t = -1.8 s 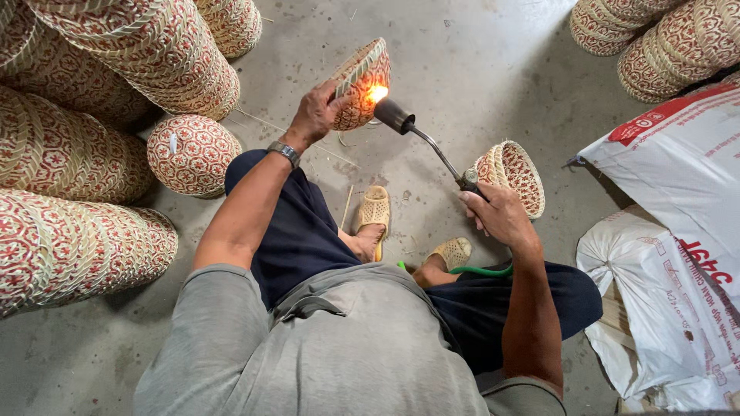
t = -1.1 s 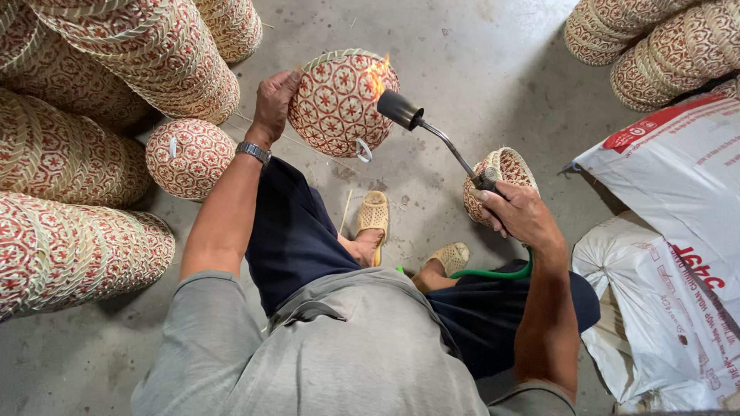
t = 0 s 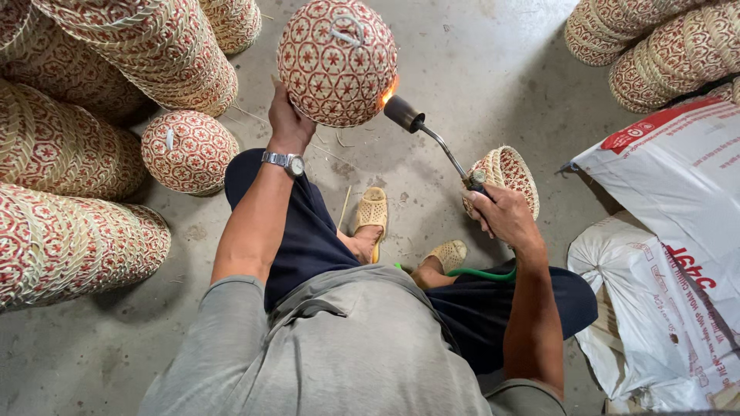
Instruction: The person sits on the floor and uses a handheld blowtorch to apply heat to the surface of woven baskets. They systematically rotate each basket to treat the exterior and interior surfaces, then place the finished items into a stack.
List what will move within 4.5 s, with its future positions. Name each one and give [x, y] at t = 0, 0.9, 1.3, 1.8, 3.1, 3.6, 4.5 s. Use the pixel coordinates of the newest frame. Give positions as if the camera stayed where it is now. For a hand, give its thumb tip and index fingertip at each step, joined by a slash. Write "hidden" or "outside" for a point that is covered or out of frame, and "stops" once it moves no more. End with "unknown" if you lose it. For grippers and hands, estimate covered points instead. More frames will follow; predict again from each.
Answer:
gas blowtorch with green hose: [441, 143] [430, 140] [451, 125] [428, 130] [499, 107] [506, 118] [499, 125]
red-patterned woven basket with loop: [338, 62] [330, 62] [339, 68] [369, 83] [275, 51] [179, 144] [192, 139]
left hand: [277, 79]/[301, 66] [280, 70]/[295, 82] [290, 74]/[303, 86] [340, 98]/[353, 97] [201, 79]/[193, 55] [143, 194]/[140, 179] [207, 141]/[147, 114]
right hand: [469, 192]/[469, 206] [465, 188]/[470, 209] [476, 175]/[478, 195] [457, 175]/[469, 182] [503, 161]/[506, 182] [511, 175]/[514, 197] [509, 184]/[511, 207]

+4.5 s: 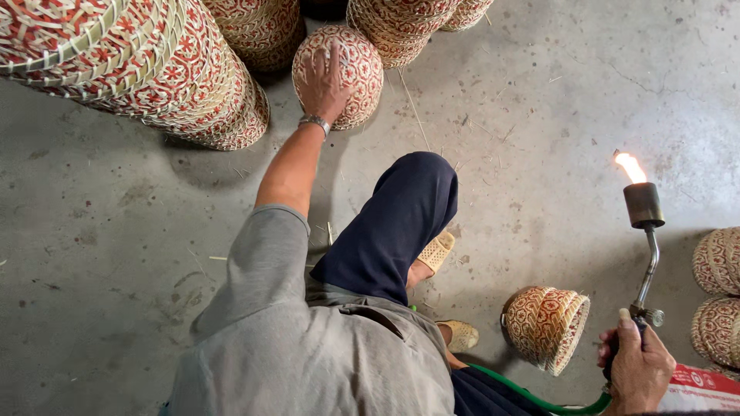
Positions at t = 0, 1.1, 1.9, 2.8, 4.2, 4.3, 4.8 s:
gas blowtorch with green hose: [653, 257] [720, 286] outside [608, 243] [614, 270] [617, 258] [615, 234]
small nested stack of woven baskets: [547, 328] [547, 328] [583, 320] [515, 246] [536, 206] [529, 198] [528, 213]
left hand: [358, 89]/[333, 36] [427, 117]/[431, 81] [556, 337]/[584, 348] [516, 244]/[519, 248] [532, 227]/[525, 226] [539, 226]/[519, 226] [522, 263]/[508, 261]
right hand: [626, 313]/[610, 333] [676, 319]/[659, 331] [729, 378]/[714, 391] [574, 281]/[586, 283] [568, 278]/[567, 294] [568, 271]/[565, 285] [565, 247]/[563, 259]

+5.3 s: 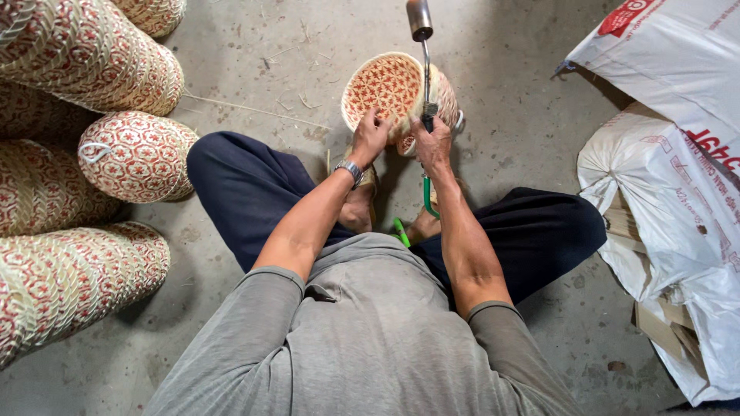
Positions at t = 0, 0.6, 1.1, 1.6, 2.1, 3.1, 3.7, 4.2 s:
gas blowtorch with green hose: [427, 67] [483, 66] [512, 59] [535, 48] [524, 34] [387, 55] [396, 41] [377, 46]
red-patterned woven basket with loop: [444, 106] [444, 106] [444, 106] [532, 150] [515, 142] [338, 17] [322, 35] [328, 36]
small nested stack of woven baskets: [385, 95] [406, 93] [460, 112] [419, 146] stops
left hand: [397, 121]/[378, 106] [395, 124]/[386, 90] [469, 139]/[478, 111] [499, 155]/[506, 139] [475, 137]/[472, 142] [308, 72]/[298, 76] [289, 78]/[275, 82] [298, 82]/[287, 87]
right hand: [409, 116]/[415, 128] [454, 122]/[454, 131] [481, 111]/[481, 121] [505, 100]/[508, 111] [497, 100]/[498, 111] [408, 121]/[421, 117] [418, 104]/[435, 107] [402, 106]/[422, 114]

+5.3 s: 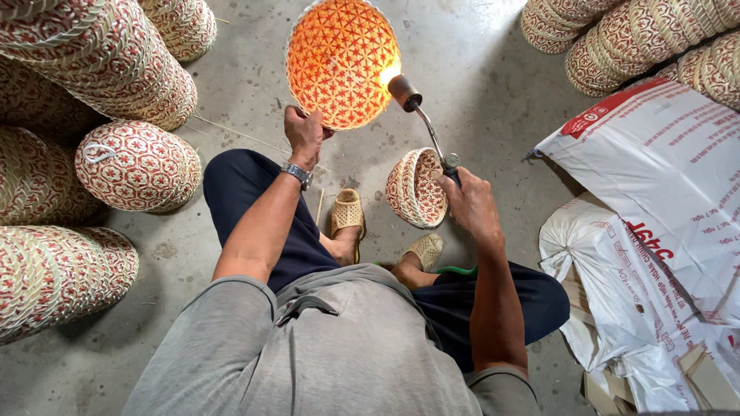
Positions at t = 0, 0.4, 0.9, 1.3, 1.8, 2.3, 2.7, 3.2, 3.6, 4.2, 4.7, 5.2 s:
gas blowtorch with green hose: [429, 128] [403, 111] [469, 92] [473, 95] [420, 133] [405, 127] [416, 129] [434, 144] [429, 145] [415, 143] [392, 155] [413, 149]
red-patterned woven basket with loop: [342, 64] [363, 82] [393, 120] [403, 157] [381, 120] [374, 117] [363, 116] [346, 98] [349, 87] [354, 86] [372, 89] [377, 105]
left hand: [318, 111]/[307, 113] [338, 128]/[329, 131] [376, 171]/[369, 171] [358, 147]/[353, 127] [336, 142]/[339, 135] [337, 144]/[329, 132] [329, 136]/[317, 124] [313, 127]/[300, 115] [321, 126]/[306, 116] [325, 126]/[316, 117] [333, 129]/[325, 115] [337, 133]/[329, 109]
right hand: [437, 176]/[451, 188] [416, 159]/[430, 164] [434, 146]/[445, 159] [454, 151]/[469, 163] [441, 177]/[446, 183] [418, 174]/[428, 173] [430, 174]/[440, 182] [447, 183]/[458, 203] [443, 185]/[453, 204] [430, 183]/[441, 192] [416, 188]/[431, 197] [424, 183]/[442, 195]

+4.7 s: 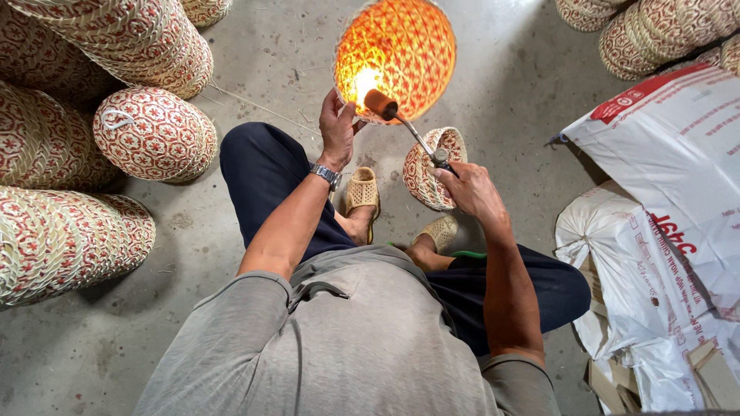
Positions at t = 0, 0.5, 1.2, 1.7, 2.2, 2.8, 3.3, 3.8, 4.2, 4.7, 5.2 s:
gas blowtorch with green hose: [414, 133] [436, 127] [487, 113] [456, 128] [453, 119] [453, 114] [452, 118] [444, 125] [448, 117] [438, 117] [440, 87]
red-patterned woven basket with loop: [394, 60] [399, 77] [402, 134] [333, 80] [343, 81] [336, 52] [335, 42] [333, 32] [329, 29] [331, 28] [357, 55]
left hand: [351, 101]/[342, 87] [355, 106]/[348, 80] [357, 164]/[364, 136] [350, 95]/[339, 98] [305, 45]/[306, 68] [263, 31]/[285, 37] [264, 46]/[293, 35] [267, 48]/[291, 32] [256, 30]/[283, 32] [281, 34]/[293, 49] [322, 64]/[330, 69]
right hand: [437, 169]/[451, 179] [446, 164]/[463, 178] [492, 162]/[491, 179] [472, 178]/[471, 195] [482, 167]/[484, 189] [487, 168]/[488, 189] [479, 170]/[478, 192] [468, 175]/[468, 195] [476, 169]/[472, 188] [468, 165]/[472, 188] [477, 137]/[475, 161]

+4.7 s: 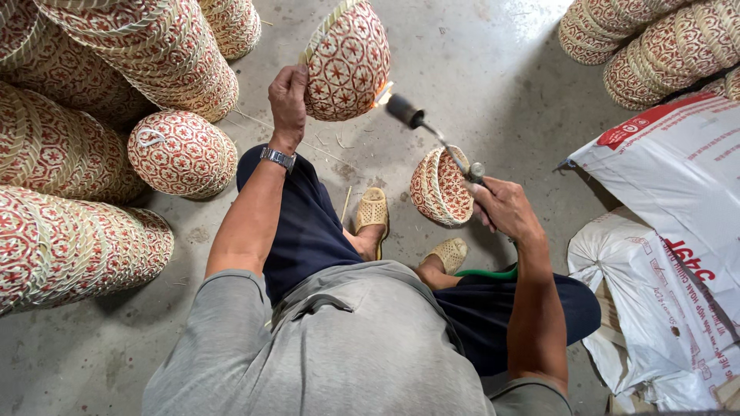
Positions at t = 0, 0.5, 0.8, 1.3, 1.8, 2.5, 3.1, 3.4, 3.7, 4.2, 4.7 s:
gas blowtorch with green hose: [442, 140] [443, 113] [430, 125] [434, 155] [485, 132] [506, 124] [528, 111] [485, 105] [432, 98] [412, 149] [521, 125]
red-patterned woven basket with loop: [346, 62] [368, 85] [371, 80] [352, 73] [372, 80] [375, 74] [403, 104] [368, 65] [359, 82] [329, 58] [179, 121]
left hand: [301, 67]/[311, 80] [337, 93]/[344, 98] [340, 96]/[352, 99] [311, 84]/[324, 73] [320, 85]/[332, 91] [323, 87]/[334, 85] [364, 95]/[373, 94] [325, 81]/[335, 77] [328, 88]/[338, 87] [286, 79]/[291, 71] [154, 167]/[150, 149]
right hand: [469, 184]/[474, 206] [477, 158]/[476, 180] [465, 169]/[469, 189] [466, 192]/[470, 211] [507, 184]/[506, 207] [516, 167]/[515, 180] [533, 164]/[530, 182] unknown

